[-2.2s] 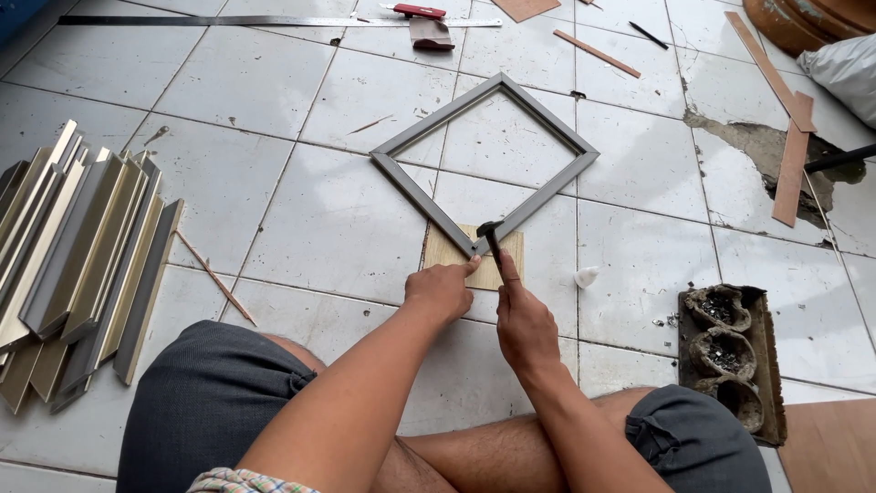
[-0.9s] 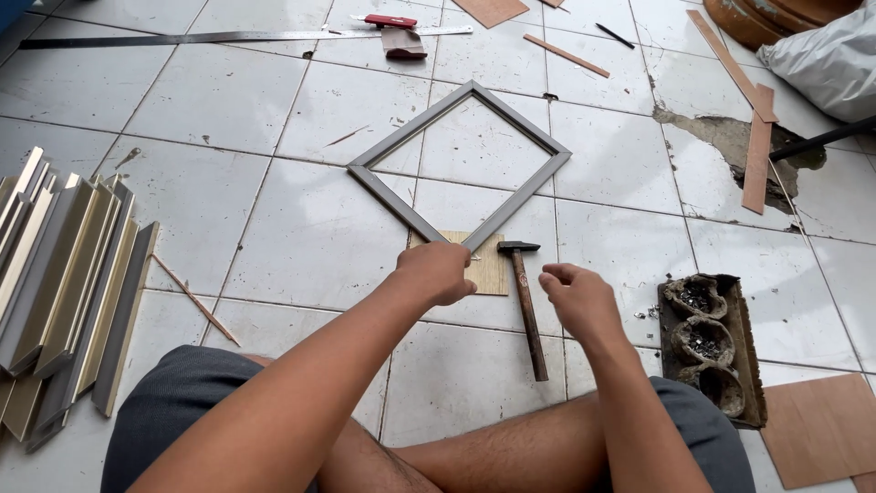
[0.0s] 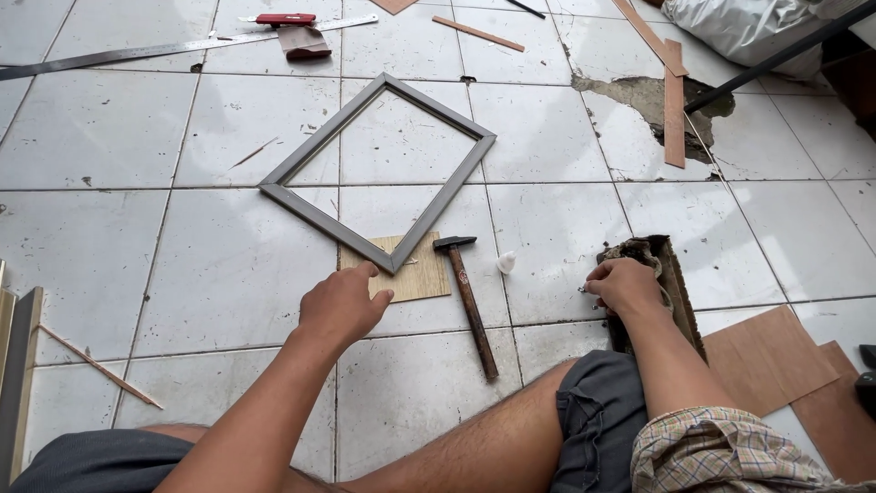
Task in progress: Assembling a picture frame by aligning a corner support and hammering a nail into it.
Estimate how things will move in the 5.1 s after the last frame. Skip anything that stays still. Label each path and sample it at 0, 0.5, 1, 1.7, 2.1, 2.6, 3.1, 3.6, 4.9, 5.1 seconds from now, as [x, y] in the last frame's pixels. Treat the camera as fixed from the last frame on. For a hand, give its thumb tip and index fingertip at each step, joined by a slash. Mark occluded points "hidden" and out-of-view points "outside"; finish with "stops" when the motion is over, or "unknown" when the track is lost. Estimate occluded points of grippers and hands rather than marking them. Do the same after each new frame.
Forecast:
wooden-handled hammer: [469, 303] [469, 303] [469, 303] [469, 303] [469, 303] [469, 303] [469, 303] [469, 303] [436, 296] [389, 304]
small metal nail: hidden hidden [399, 230] [380, 254] [380, 257] [380, 252] [381, 253] [385, 255] [379, 262] [379, 262]
left hand: [377, 294]/[366, 274] [382, 305]/[378, 277] [388, 324]/[388, 307] [389, 328]/[383, 310] [388, 329]/[383, 311] [388, 335]/[381, 316] [388, 337]/[379, 316] [389, 336]/[380, 317] [390, 340]/[376, 325] [394, 340]/[376, 324]
right hand: [597, 290]/[593, 284] [588, 248]/[587, 246] [411, 231]/[404, 224] [392, 255]/[384, 249] [391, 257]/[384, 248] [385, 255]/[384, 246] [388, 256]/[388, 253] [393, 257]/[389, 251] [441, 302]/[450, 273] [410, 311]/[405, 270]

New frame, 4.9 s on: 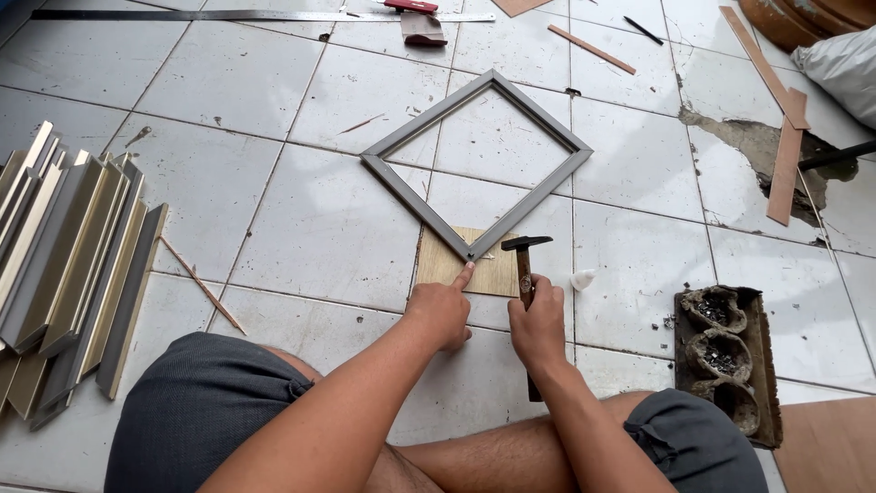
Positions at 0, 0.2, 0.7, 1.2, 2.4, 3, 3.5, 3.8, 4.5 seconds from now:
gray picture frame: [478, 159] [478, 159] [478, 159] [478, 159] [473, 159] [470, 149] [480, 153] [519, 160] [534, 150]
wooden-handled hammer: [527, 297] [492, 293] [500, 263] [480, 281] [515, 310] [520, 319] stops
left hand: [462, 330]/[449, 313] [465, 331]/[449, 313] [467, 336]/[447, 315] [467, 338]/[447, 311] [473, 277]/[467, 276] [447, 212]/[424, 226] [422, 181]/[437, 193] [422, 166]/[443, 185] [385, 146]/[432, 172]
right hand: [519, 305]/[528, 281] [493, 306]/[495, 267] [500, 281]/[509, 239] [484, 299]/[484, 264] [506, 293]/[522, 262] [456, 233]/[467, 196] [564, 213]/[534, 231] [619, 210]/[620, 229] [634, 207]/[624, 223]

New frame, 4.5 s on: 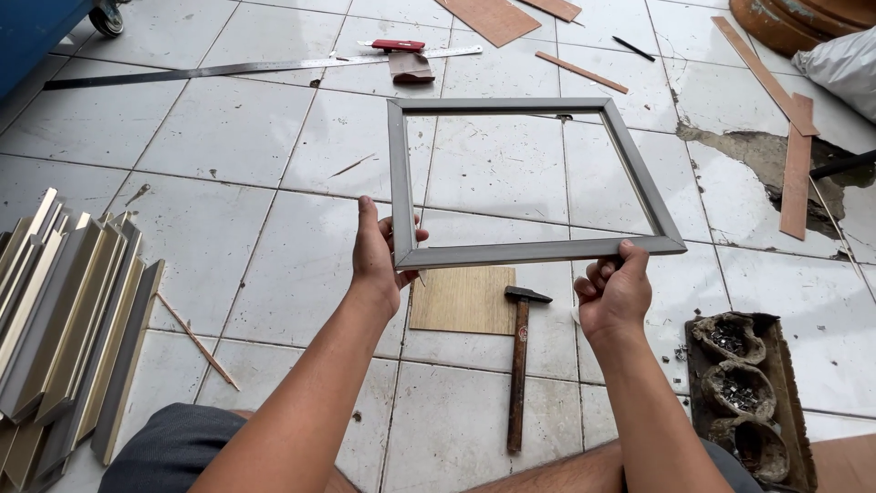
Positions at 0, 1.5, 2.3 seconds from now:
gray picture frame: [523, 181] [450, 178] [470, 165]
left hand: [359, 198]/[412, 218] [379, 231]/[355, 227] [368, 215]/[399, 232]
right hand: [630, 241]/[620, 259] [564, 236]/[541, 232] [440, 293]/[434, 285]

